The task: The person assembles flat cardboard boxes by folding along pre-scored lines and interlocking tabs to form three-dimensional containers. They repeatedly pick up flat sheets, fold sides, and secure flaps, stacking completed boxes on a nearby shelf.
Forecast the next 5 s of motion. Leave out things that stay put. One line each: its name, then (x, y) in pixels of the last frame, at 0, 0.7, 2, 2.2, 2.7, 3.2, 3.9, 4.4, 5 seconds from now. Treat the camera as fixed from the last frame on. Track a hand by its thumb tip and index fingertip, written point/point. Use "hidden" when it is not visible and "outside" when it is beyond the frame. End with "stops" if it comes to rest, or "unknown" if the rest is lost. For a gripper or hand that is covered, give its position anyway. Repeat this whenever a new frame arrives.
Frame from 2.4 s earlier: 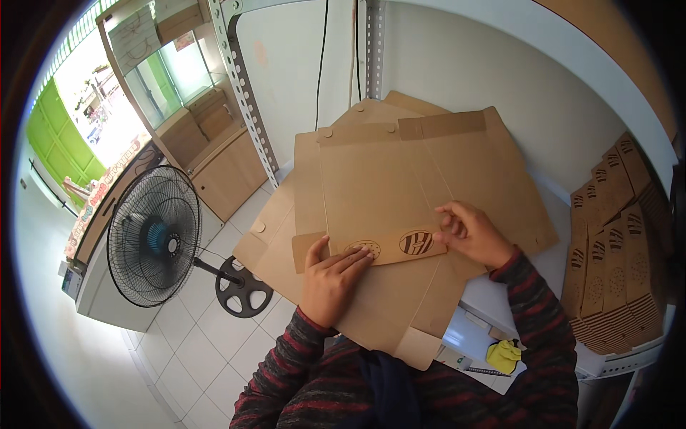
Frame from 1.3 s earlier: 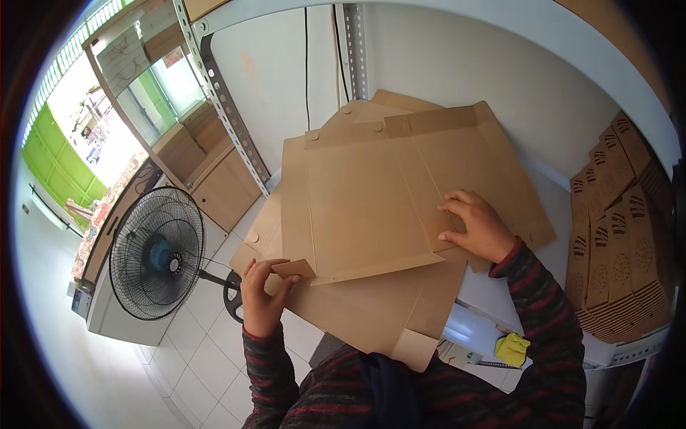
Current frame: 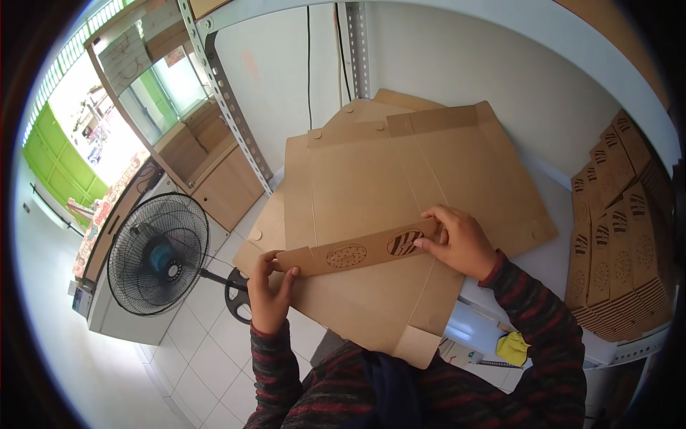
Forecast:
left hand: (295, 269)/(280, 255) (377, 294)/(376, 256) (316, 290)/(315, 278) (309, 294)/(301, 273) (295, 288)/(283, 271) (309, 319)/(293, 297) (337, 360)/(327, 342) (321, 338)/(313, 323) (340, 278)/(329, 276)
right hand: (419, 245)/(429, 223) (413, 261)/(404, 229) (429, 281)/(430, 228) (449, 278)/(435, 232) (437, 240)/(437, 213) (448, 241)/(445, 209) (481, 213)/(496, 214) (467, 226)/(485, 225) (490, 235)/(518, 239)

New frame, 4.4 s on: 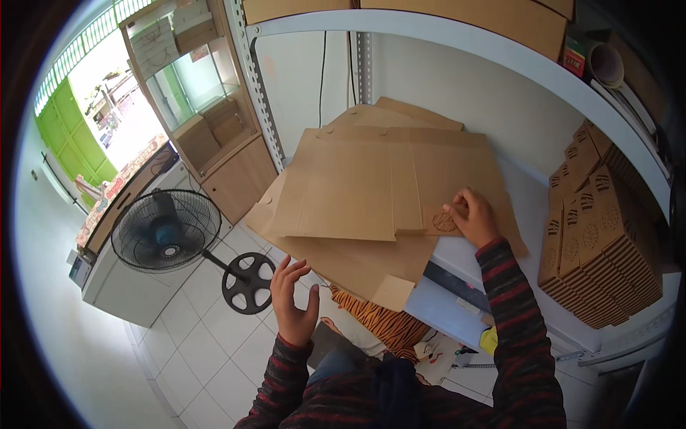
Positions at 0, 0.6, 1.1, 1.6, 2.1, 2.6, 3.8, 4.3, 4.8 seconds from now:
brown cardboard pizza box blank: (399, 182) (403, 179) (407, 176) (407, 181) (406, 182) (408, 183) (414, 171) (389, 142) (383, 171)
left hand: (313, 289)/(308, 270) (334, 238)/(326, 234) (344, 234)/(343, 225) (360, 230)/(358, 228) (358, 231)/(356, 227) (354, 241)/(351, 221) (252, 196)/(244, 173) (241, 169)/(233, 148) (392, 234)/(397, 223)
right hand: (444, 205)/(462, 206) (466, 216)/(493, 221) (459, 217)/(471, 213) (438, 238)/(435, 208) (497, 237)/(505, 223) (510, 220)/(522, 201) (544, 196)/(544, 200) (508, 204)/(516, 184) (480, 234)/(491, 209)

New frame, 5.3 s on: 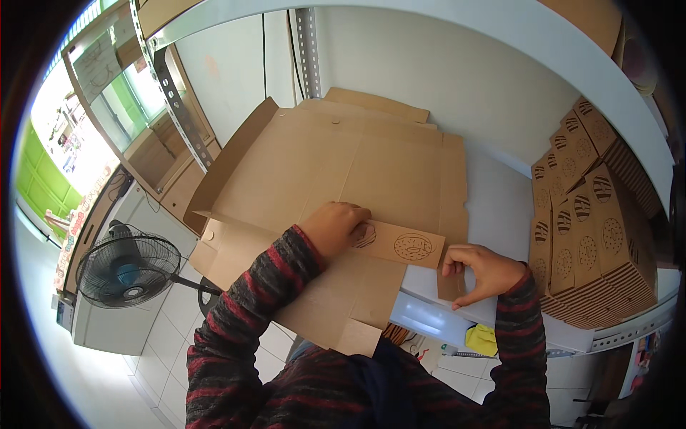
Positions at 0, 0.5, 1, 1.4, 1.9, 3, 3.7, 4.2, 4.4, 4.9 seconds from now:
brown cardboard pizza box blank: (338, 177) (333, 190) (332, 190) (330, 189) (333, 193) (366, 182) (347, 193) (348, 188) (346, 185) (336, 183)
left hand: (366, 228)/(360, 225) (339, 281)/(356, 266) (341, 286)/(357, 265) (342, 287)/(354, 265) (342, 288)/(360, 263) (346, 279)/(368, 259) (322, 321)/(338, 310) (310, 313)/(308, 306) (303, 304)/(295, 298) (375, 322)/(392, 307)
right hand: (452, 308)/(449, 273) (453, 264)/(462, 254) (457, 267)/(464, 246) (452, 258)/(457, 238) (458, 218)/(456, 199) (495, 215)/(492, 195) (449, 268)/(439, 236) (450, 254)/(466, 247) (443, 251)/(457, 235) (446, 240)/(458, 232)

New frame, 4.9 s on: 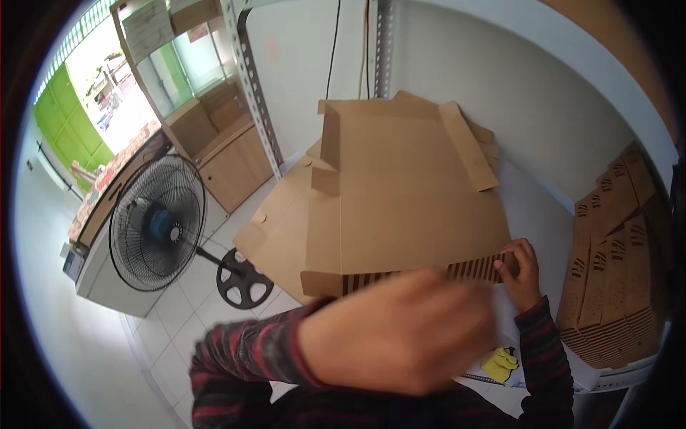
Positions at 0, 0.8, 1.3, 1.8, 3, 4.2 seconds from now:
brown cardboard pizza box blank: (399, 188) (405, 189) (408, 199) (406, 200) (411, 201) (435, 209)
left hand: (448, 334)/(470, 320) (540, 363)/(570, 345) (390, 305)/(393, 288) (394, 294)/(393, 282) (416, 321)/(429, 307) (317, 245)/(333, 241)
right hand: (496, 261)/(506, 256) (494, 268)/(506, 259) (498, 297)/(501, 283) (505, 297)/(507, 275) (498, 337)/(478, 284) (524, 244)/(522, 225)

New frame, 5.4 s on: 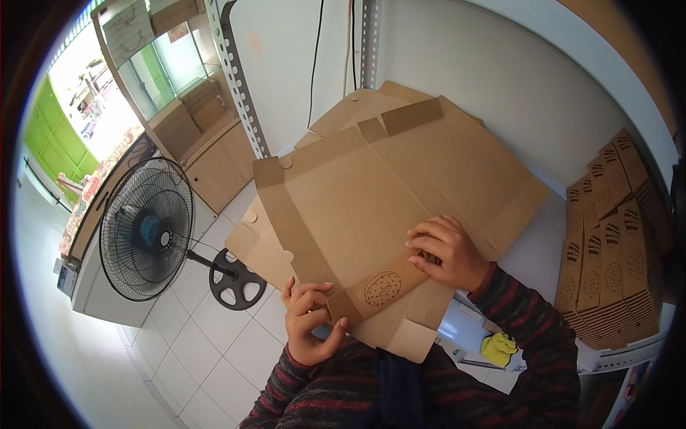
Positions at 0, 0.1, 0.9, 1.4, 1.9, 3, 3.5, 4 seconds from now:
left hand: (343, 320)/(328, 327) (343, 318)/(328, 326) (338, 311)/(332, 315) (339, 311)/(331, 312) (339, 308)/(333, 302) (337, 310)/(332, 305) (337, 313)/(331, 309) unknown
right hand: (415, 260)/(414, 248) (414, 261)/(413, 247) (435, 257)/(429, 238) (456, 258)/(449, 217) (487, 271)/(481, 241) (463, 238)/(463, 208) (500, 246)/(495, 200) (507, 199)/(515, 171)

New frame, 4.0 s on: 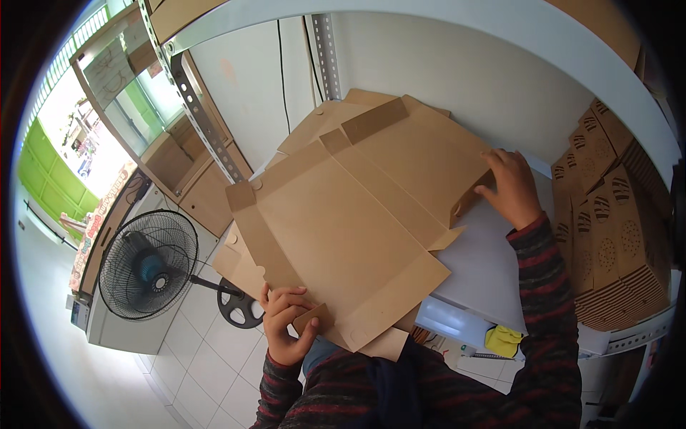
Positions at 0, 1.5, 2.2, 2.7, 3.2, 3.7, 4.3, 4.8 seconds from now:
brown cardboard pizza box blank: (381, 204) (378, 204) (375, 205) (380, 224) (388, 219) (426, 212) (410, 210) (432, 204)
right hand: (481, 188)/(485, 158) (512, 149)/(519, 144) (494, 174)/(507, 148) (494, 193)/(504, 169) (523, 163)/(510, 138) (555, 137)/(535, 116) (543, 169)/(539, 141) (576, 143)/(564, 114)

